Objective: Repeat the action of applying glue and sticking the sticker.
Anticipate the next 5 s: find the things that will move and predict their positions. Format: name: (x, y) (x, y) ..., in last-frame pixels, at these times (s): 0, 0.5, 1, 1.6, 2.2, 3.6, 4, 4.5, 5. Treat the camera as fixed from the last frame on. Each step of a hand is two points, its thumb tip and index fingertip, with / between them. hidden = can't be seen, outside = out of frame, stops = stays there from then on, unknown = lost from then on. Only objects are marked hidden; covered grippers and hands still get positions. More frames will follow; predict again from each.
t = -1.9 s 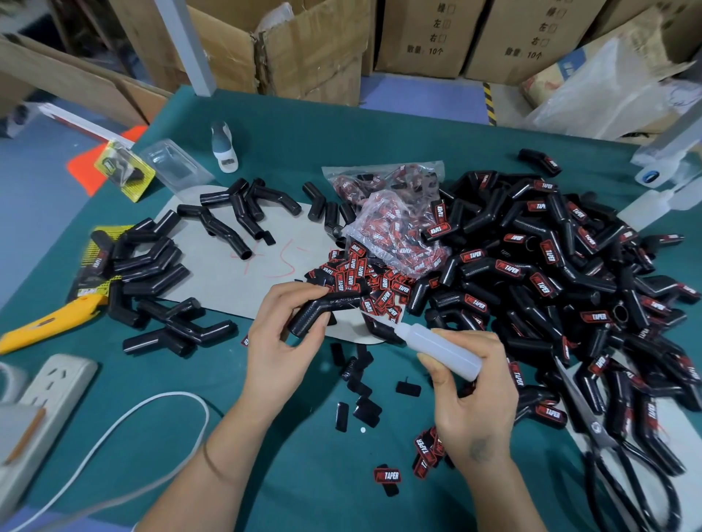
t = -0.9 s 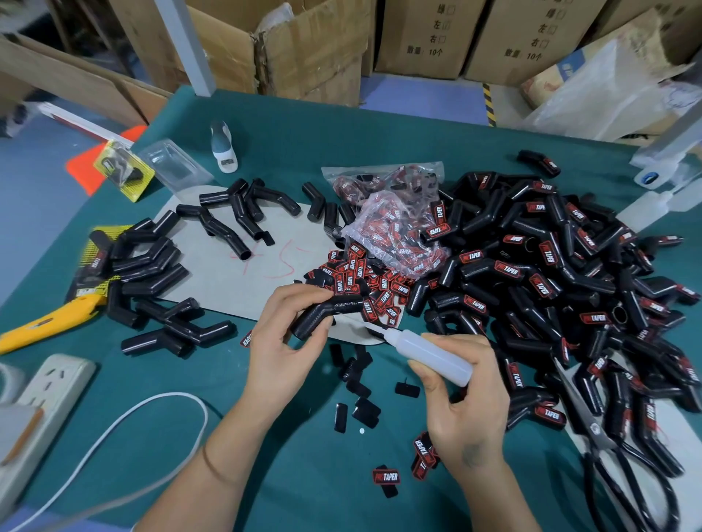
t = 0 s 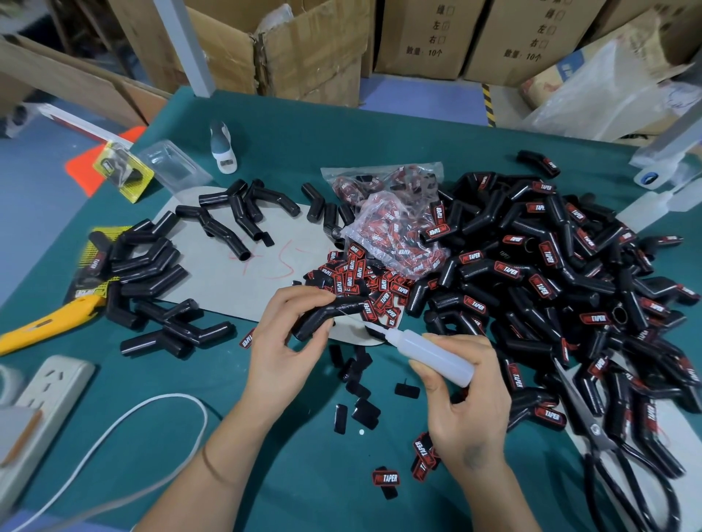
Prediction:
black bent plastic tube: (329, 308) (319, 301) (316, 298) (312, 292) (286, 279) (343, 321) (344, 323) (352, 328) (352, 329)
white glue squeeze bottle: (432, 356) (446, 337) (431, 328) (421, 321) stops
left hand: (325, 321)/(330, 298) (317, 313)/(321, 287) (315, 309)/(307, 275) (310, 298)/(311, 271) (283, 287)/(285, 258) (340, 329)/(351, 296) (344, 326)/(353, 294) (352, 338)/(362, 304) (356, 344)/(366, 304)
right hand: (422, 358)/(434, 341) (435, 347)/(462, 329) (418, 331)/(435, 318) (427, 326)/(447, 309) (344, 347)/(330, 327) (374, 355)/(375, 356) stops

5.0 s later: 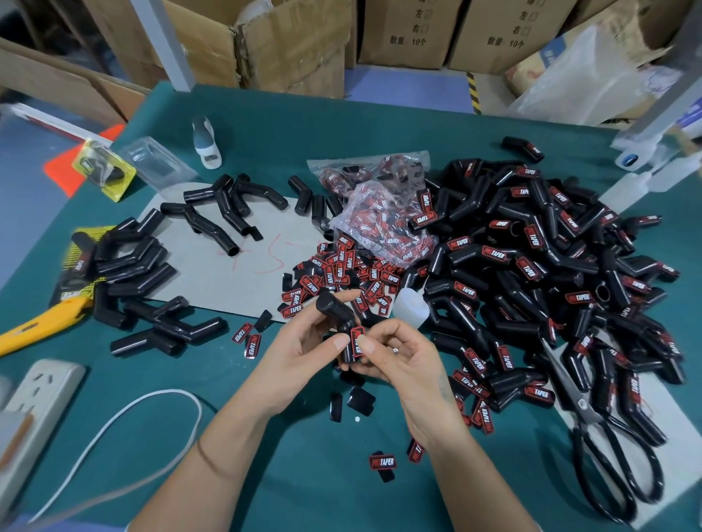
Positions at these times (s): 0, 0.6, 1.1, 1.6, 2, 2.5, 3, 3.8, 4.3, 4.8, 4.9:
black bent plastic tube: (343, 318) (345, 319) (345, 320) (345, 321) (337, 313) (327, 309) (336, 322) (341, 325) stops
red and black ProTaper sticker: (356, 341) (358, 341) (357, 341) (356, 340) (351, 335) (348, 322) (357, 336) (362, 334) stops
left hand: (349, 332)/(357, 292) (347, 337)/(356, 297) (347, 338)/(353, 302) (348, 340)/(355, 302) (342, 328)/(347, 292) (340, 319)/(329, 285) (345, 328)/(334, 291) (350, 326)/(350, 301) (352, 331)/(353, 304) stops
right hand: (362, 341)/(364, 345) (361, 339)/(363, 344) (360, 339)/(364, 346) (356, 340)/(361, 346) (366, 333)/(366, 336) (355, 341)/(354, 331) (358, 350)/(361, 334) (364, 342)/(366, 337) stops

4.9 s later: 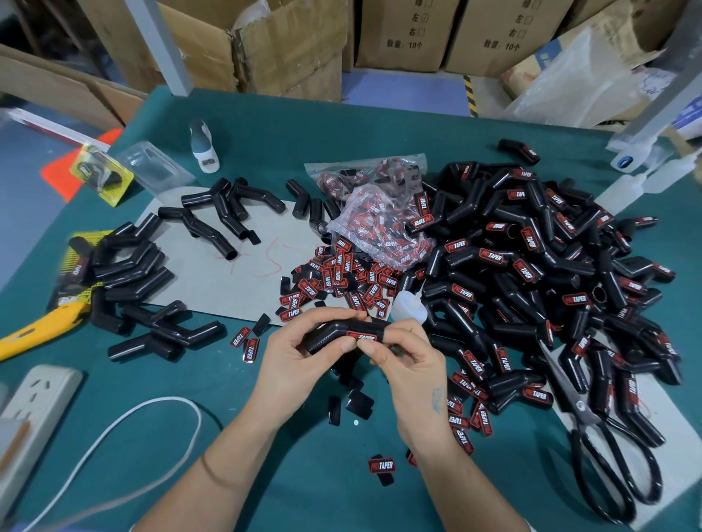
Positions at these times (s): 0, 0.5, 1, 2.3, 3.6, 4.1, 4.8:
right hand: (362, 344)/(363, 341) (358, 344)/(363, 341) (357, 345)/(357, 343) (359, 349)/(356, 337) (357, 346)/(353, 345) (367, 330)/(358, 350) (359, 344)/(350, 346)

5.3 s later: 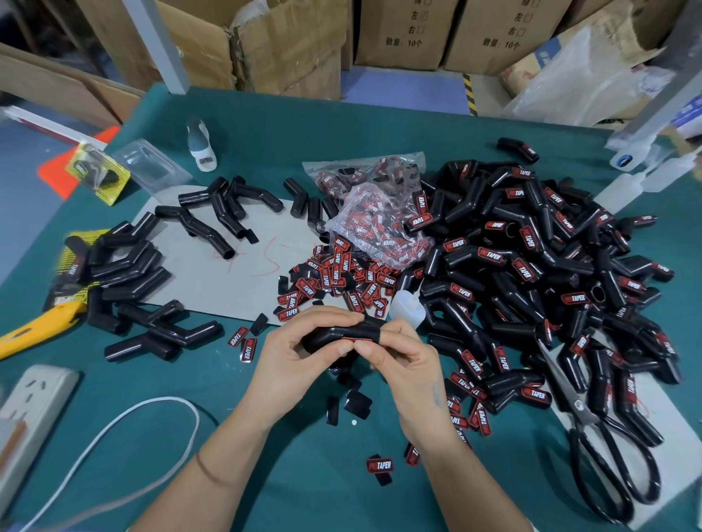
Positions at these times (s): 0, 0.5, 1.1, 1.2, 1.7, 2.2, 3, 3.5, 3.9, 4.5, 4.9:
left hand: (351, 337)/(356, 313) (349, 337)/(353, 320) (347, 338)/(352, 323) (346, 337)/(352, 322) (349, 339)/(354, 327) (348, 337)/(353, 325) (346, 336)/(350, 329) (343, 334)/(357, 337) stops
right hand: (357, 347)/(353, 335) (357, 345)/(353, 342) (354, 347)/(352, 338) (355, 347)/(352, 337) (360, 346)/(359, 351) (360, 342)/(357, 349) (360, 339)/(350, 342) (362, 337)/(349, 345) (368, 329)/(357, 356) (348, 347)/(350, 349) (354, 348)/(352, 344)

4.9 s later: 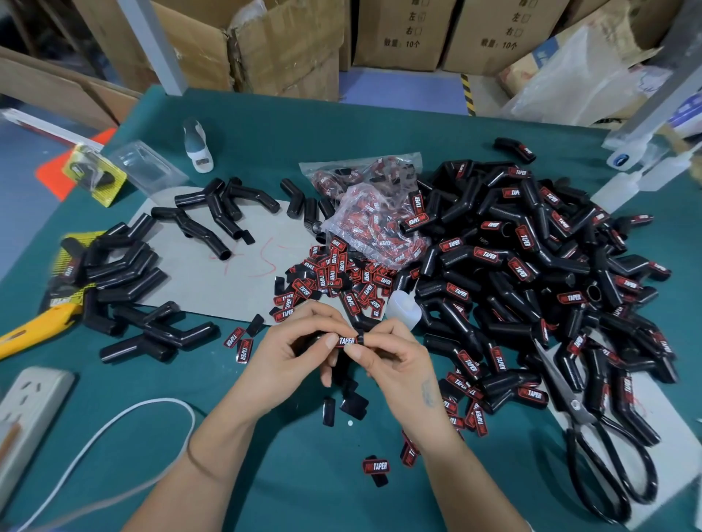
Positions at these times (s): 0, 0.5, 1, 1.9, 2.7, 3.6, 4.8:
left hand: (334, 332)/(353, 333) (341, 337)/(346, 332) (343, 337)/(346, 331) (339, 339)/(339, 320) (333, 333)/(345, 325) (341, 341)/(342, 332) (343, 339)/(345, 333)
right hand: (349, 348)/(347, 344) (352, 342)/(338, 340) (356, 341)/(339, 341) (354, 345)/(359, 328) (359, 343)/(354, 324) stops

